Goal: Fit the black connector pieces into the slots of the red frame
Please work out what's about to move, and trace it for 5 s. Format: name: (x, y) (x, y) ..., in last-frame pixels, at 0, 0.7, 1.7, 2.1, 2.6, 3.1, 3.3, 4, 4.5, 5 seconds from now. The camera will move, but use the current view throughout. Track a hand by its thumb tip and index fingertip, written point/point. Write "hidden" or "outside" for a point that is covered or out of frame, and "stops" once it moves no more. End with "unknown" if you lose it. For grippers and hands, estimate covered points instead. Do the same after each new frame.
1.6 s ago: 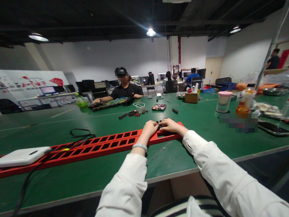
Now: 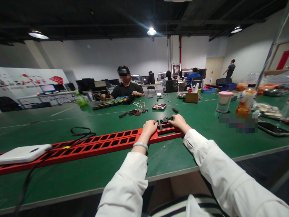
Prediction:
right hand: (169, 121)/(172, 118) (170, 118)/(170, 114) (164, 128)/(162, 124) (163, 129)/(161, 125) stops

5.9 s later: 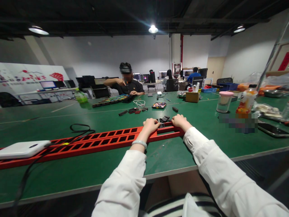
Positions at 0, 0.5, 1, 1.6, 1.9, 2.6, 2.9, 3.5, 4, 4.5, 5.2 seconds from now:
left hand: (161, 123)/(158, 124) (161, 123)/(158, 124) (161, 123)/(158, 124) (161, 123)/(158, 124) (161, 123)/(158, 124) (164, 125)/(165, 123) (164, 126)/(166, 124) stops
right hand: (171, 120)/(173, 120) (170, 121)/(168, 121) (171, 122)/(169, 123) (169, 119)/(167, 117) (167, 121)/(166, 119) (164, 126)/(164, 123) stops

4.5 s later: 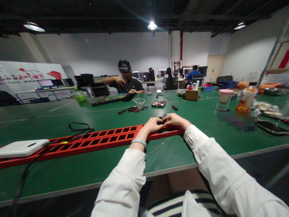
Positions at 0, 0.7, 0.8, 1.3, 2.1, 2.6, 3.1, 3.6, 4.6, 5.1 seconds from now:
left hand: (165, 125)/(165, 123) (165, 125)/(166, 123) (165, 125)/(166, 123) (164, 125)/(166, 122) (163, 123)/(164, 121) (159, 120)/(158, 121) (163, 123)/(162, 121) (161, 122)/(159, 121) (159, 117)/(160, 116) (161, 116)/(163, 114)
right hand: (165, 125)/(162, 121) (165, 125)/(162, 122) (164, 125)/(162, 121) (164, 126)/(163, 122) (165, 126)/(162, 124) (167, 124)/(162, 123) (166, 124)/(162, 124) (166, 124)/(162, 124) (164, 123)/(161, 119) (163, 123)/(159, 116)

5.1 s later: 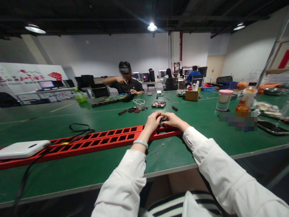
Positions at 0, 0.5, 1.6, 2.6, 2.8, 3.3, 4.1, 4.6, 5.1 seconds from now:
left hand: (162, 117)/(163, 115) (159, 115)/(160, 112) (168, 123)/(167, 119) (165, 124)/(167, 117) (165, 124)/(166, 120) (166, 125)/(166, 120) stops
right hand: (163, 123)/(159, 116) (163, 122)/(159, 115) (164, 123)/(167, 117) (167, 122)/(165, 117) (166, 122)/(163, 117) (169, 123)/(168, 117) (166, 126)/(166, 121) stops

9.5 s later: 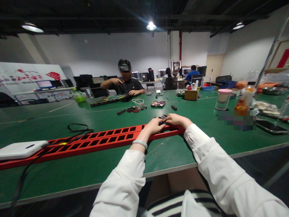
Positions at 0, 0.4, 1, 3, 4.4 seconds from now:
left hand: (165, 125)/(166, 122) (166, 125)/(167, 122) (160, 120)/(161, 120) (160, 120)/(162, 121) (164, 123)/(166, 121)

